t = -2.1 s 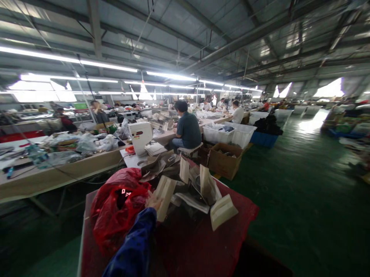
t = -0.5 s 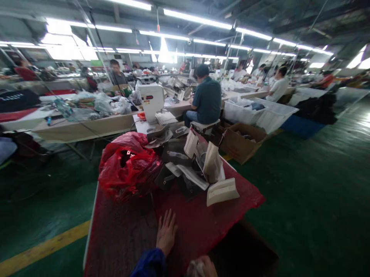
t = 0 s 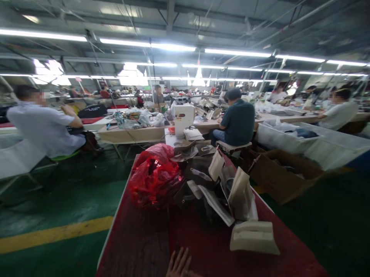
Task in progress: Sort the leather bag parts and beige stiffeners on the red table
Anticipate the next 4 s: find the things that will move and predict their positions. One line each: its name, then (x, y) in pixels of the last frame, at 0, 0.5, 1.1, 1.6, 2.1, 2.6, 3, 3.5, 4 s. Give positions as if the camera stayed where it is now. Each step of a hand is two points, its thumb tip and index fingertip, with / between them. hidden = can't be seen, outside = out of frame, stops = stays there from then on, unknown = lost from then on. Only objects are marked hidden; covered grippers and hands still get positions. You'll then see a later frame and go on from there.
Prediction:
bag part with wide beige gusset: (254, 238) (254, 238) (254, 238) (257, 221) hidden hidden hidden hidden hidden
beige and dark leather bag part: (240, 194) (240, 194) (240, 194) (240, 194) (240, 194) (240, 194) (233, 178) (262, 241) hidden
tied bundle of beige strips: hidden (190, 269) (186, 276) stops
left hand: (189, 270)/(193, 256) (188, 267)/(190, 251) (191, 252)/(187, 233) (190, 249)/(186, 229) (189, 250)/(185, 231) (187, 245)/(182, 227) (186, 245)/(180, 226) (187, 245)/(182, 228) (187, 248)/(182, 229)

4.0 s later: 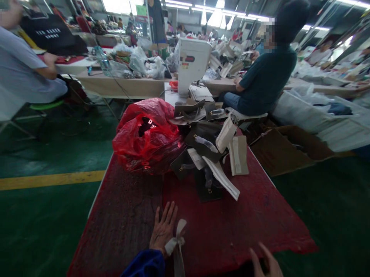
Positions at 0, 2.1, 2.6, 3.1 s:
dark leather bag part with long beige gusset: (216, 181) (205, 183) hidden hidden

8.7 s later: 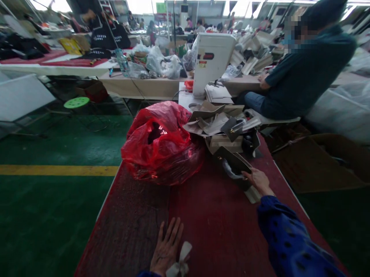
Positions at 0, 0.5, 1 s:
left hand: (186, 248)/(183, 224) (190, 257)/(188, 233) (189, 266)/(186, 240)

